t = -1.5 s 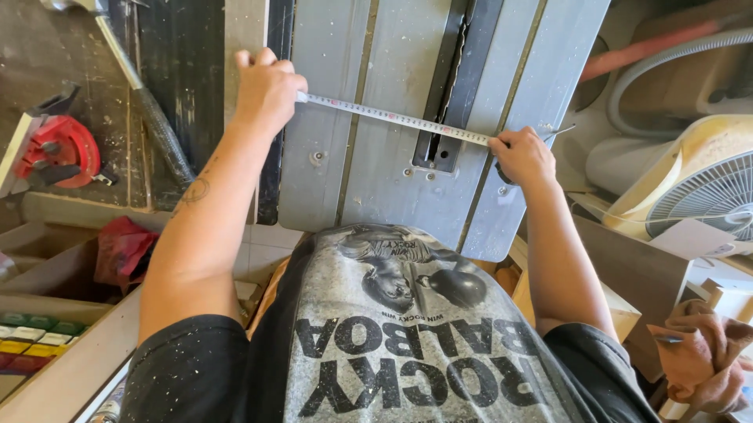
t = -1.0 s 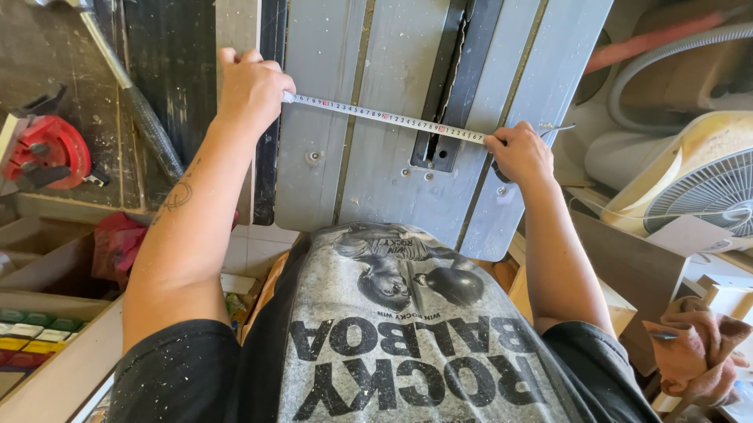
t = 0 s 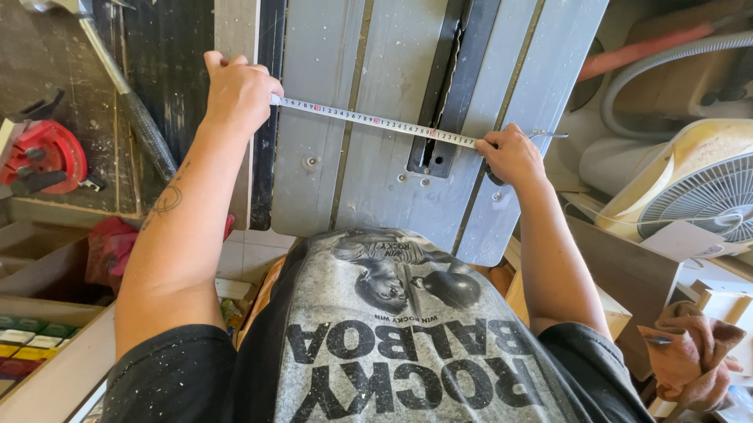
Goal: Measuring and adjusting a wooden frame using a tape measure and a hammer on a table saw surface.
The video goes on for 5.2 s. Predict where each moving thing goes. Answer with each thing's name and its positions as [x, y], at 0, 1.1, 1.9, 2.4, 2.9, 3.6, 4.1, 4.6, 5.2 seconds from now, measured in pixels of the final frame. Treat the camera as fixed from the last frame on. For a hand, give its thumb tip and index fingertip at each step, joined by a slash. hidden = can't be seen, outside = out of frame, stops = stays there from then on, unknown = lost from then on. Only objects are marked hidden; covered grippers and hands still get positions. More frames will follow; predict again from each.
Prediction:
claw hammer with black grip: [122, 86] [122, 86] [145, 98] [258, 297] [277, 297] outside outside outside [116, 96]
tape measure: [398, 126] [396, 128] [398, 121] [394, 115] [391, 113] [421, 124] [406, 124] [397, 119] [387, 121]
left hand: [253, 98]/[278, 109] [252, 100]/[278, 112] [162, 99]/[126, 101] [268, 316]/[259, 298] [288, 306]/[277, 288] [336, 5]/outside outside outside [139, 104]/[110, 93]

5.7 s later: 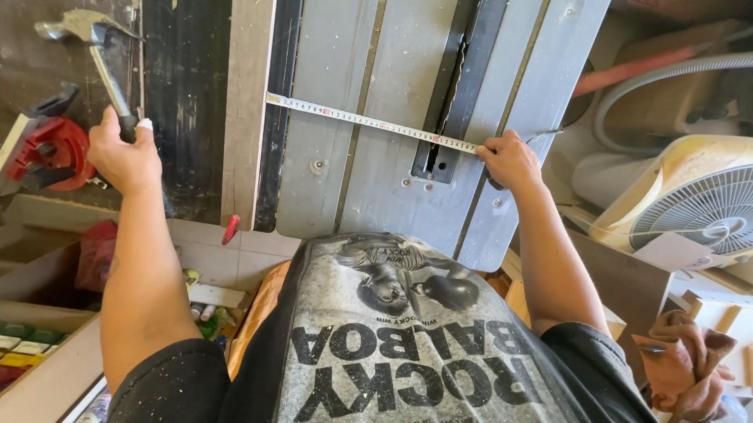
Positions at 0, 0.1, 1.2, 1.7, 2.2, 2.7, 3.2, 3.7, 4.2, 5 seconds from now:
tape measure: [388, 127] [388, 127] [401, 131] [416, 72] [405, 54] [409, 49] [409, 38] [411, 36] [412, 43] [409, 63]
left hand: [140, 120]/[107, 108] [143, 120]/[109, 109] [281, 95]/[291, 102] [288, 36]/[296, 50] [274, 12]/[288, 21] [277, 4]/[289, 16] outside outside [168, 26]/[160, 8] [146, 117]/[115, 119]
right hand: [482, 146]/[486, 166] [481, 147]/[485, 165] [485, 155]/[487, 168] [512, 103]/[511, 118] [504, 86]/[501, 104] [507, 83]/[505, 101] [507, 77]/[506, 90] [507, 73]/[505, 88] [512, 66]/[515, 88] [519, 93]/[521, 112]

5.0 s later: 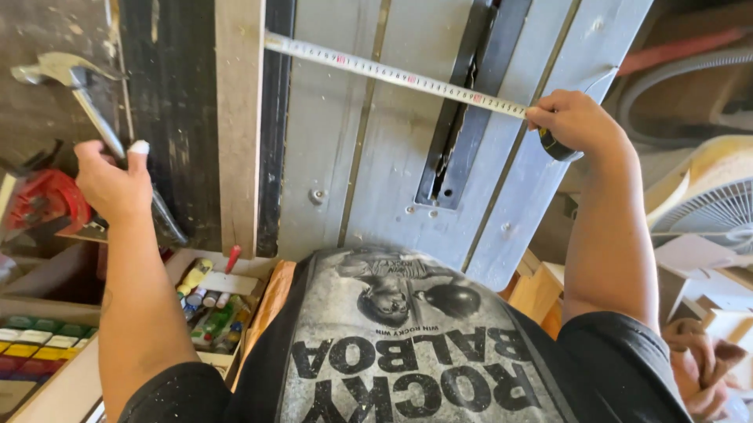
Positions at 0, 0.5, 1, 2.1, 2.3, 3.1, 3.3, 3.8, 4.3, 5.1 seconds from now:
claw hammer with black grip: [114, 143] [114, 153] [114, 153] [117, 163] [80, 195] [158, 260] [159, 258] [155, 258] [164, 256] [130, 225]
tape measure: [412, 81] [399, 159] [396, 155] [392, 148] [393, 147] [388, 149] [388, 148] [388, 147] [387, 149] [406, 145]
left hand: [138, 146]/[105, 153] [210, 157]/[194, 151] [278, 142]/[292, 132] [154, 217]/[121, 213] [106, 254]/[67, 249] [158, 318]/[169, 301] [158, 319]/[170, 300] [156, 318]/[167, 298] [160, 314]/[173, 294] [130, 292]/[144, 274]
right hand: [532, 117]/[534, 136] [499, 185]/[500, 202] [486, 172]/[487, 185] [492, 171]/[495, 188] [492, 171]/[494, 189] [490, 171]/[495, 188] [490, 171]/[494, 187] [491, 170]/[494, 187] [490, 170]/[493, 187] [518, 157]/[524, 177]

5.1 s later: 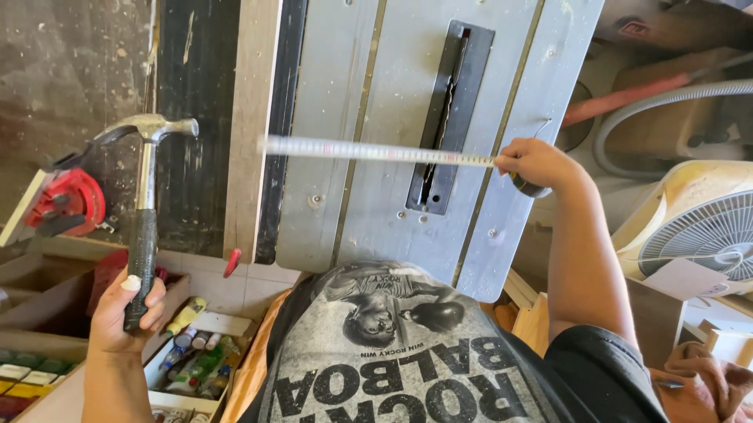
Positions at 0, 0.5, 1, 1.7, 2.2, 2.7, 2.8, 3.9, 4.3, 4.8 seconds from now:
claw hammer with black grip: [145, 217] [157, 196] [156, 188] [146, 54] [163, 23] [176, 17] [179, 20] outside outside outside
tape measure: [398, 154] [404, 83] [397, 80] stops
left hand: [136, 281]/[150, 266] [144, 258]/[160, 246] [142, 250]/[157, 234] [135, 125]/[149, 120] [151, 92]/[151, 96] [165, 87]/[168, 86] [165, 85]/[171, 85] [167, 47]/[170, 50] [176, 18]/[165, 34] [168, 15]/[158, 31]
right hand: [497, 160]/[504, 179] [506, 107]/[506, 126] [500, 104]/[504, 120] [500, 102]/[512, 115] [498, 101]/[506, 122] stops

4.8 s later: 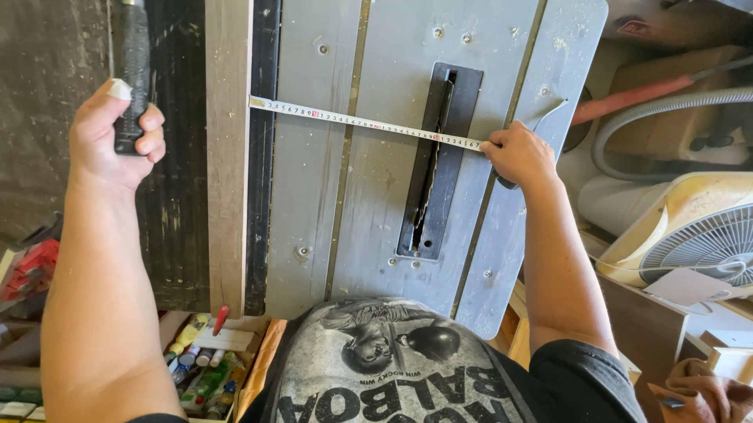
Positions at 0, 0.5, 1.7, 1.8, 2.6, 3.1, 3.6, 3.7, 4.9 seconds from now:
claw hammer with black grip: [133, 35] [119, 55] [133, 28] [118, 25] [91, 22] [134, 26] [106, 43] [94, 40] [100, 42]
left hand: [127, 91]/[118, 110] [118, 101]/[120, 116] [129, 92]/[115, 114] [125, 83]/[114, 107] [104, 75]/[99, 99] [126, 81]/[121, 103] [97, 111]/[95, 127] [89, 109]/[84, 130] [99, 112]/[91, 132]

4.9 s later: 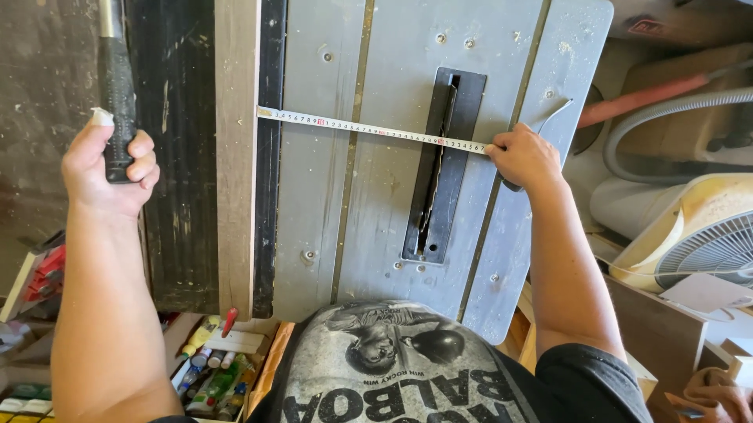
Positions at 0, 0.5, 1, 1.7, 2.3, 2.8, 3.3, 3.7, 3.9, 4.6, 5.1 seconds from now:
claw hammer with black grip: [114, 56] [119, 109] [128, 216] [117, 276] [152, 287] [173, 254] [174, 242] stops
tape measure: [385, 132] [392, 134] [393, 226] [396, 219] [400, 219] [402, 213] [400, 218] [396, 233] [384, 227] [374, 217] [375, 216]
left hand: [112, 123]/[105, 142] [106, 169]/[121, 196] [121, 286]/[138, 276] [122, 346]/[134, 341] [159, 342]/[164, 343] [186, 287]/[195, 293] [268, 229]/[264, 222] [279, 207]/[281, 216] [276, 212]/[276, 212] [251, 197]/[262, 199] [247, 194]/[261, 194]
right hand: [493, 145]/[496, 166] [502, 162]/[507, 182] [488, 242]/[491, 252] [491, 240]/[496, 256] [485, 246]/[491, 258] [486, 241]/[492, 251] [487, 247]/[492, 258] [485, 248]/[491, 262] [477, 240]/[487, 255] [468, 229]/[474, 243] [469, 229]/[474, 243]

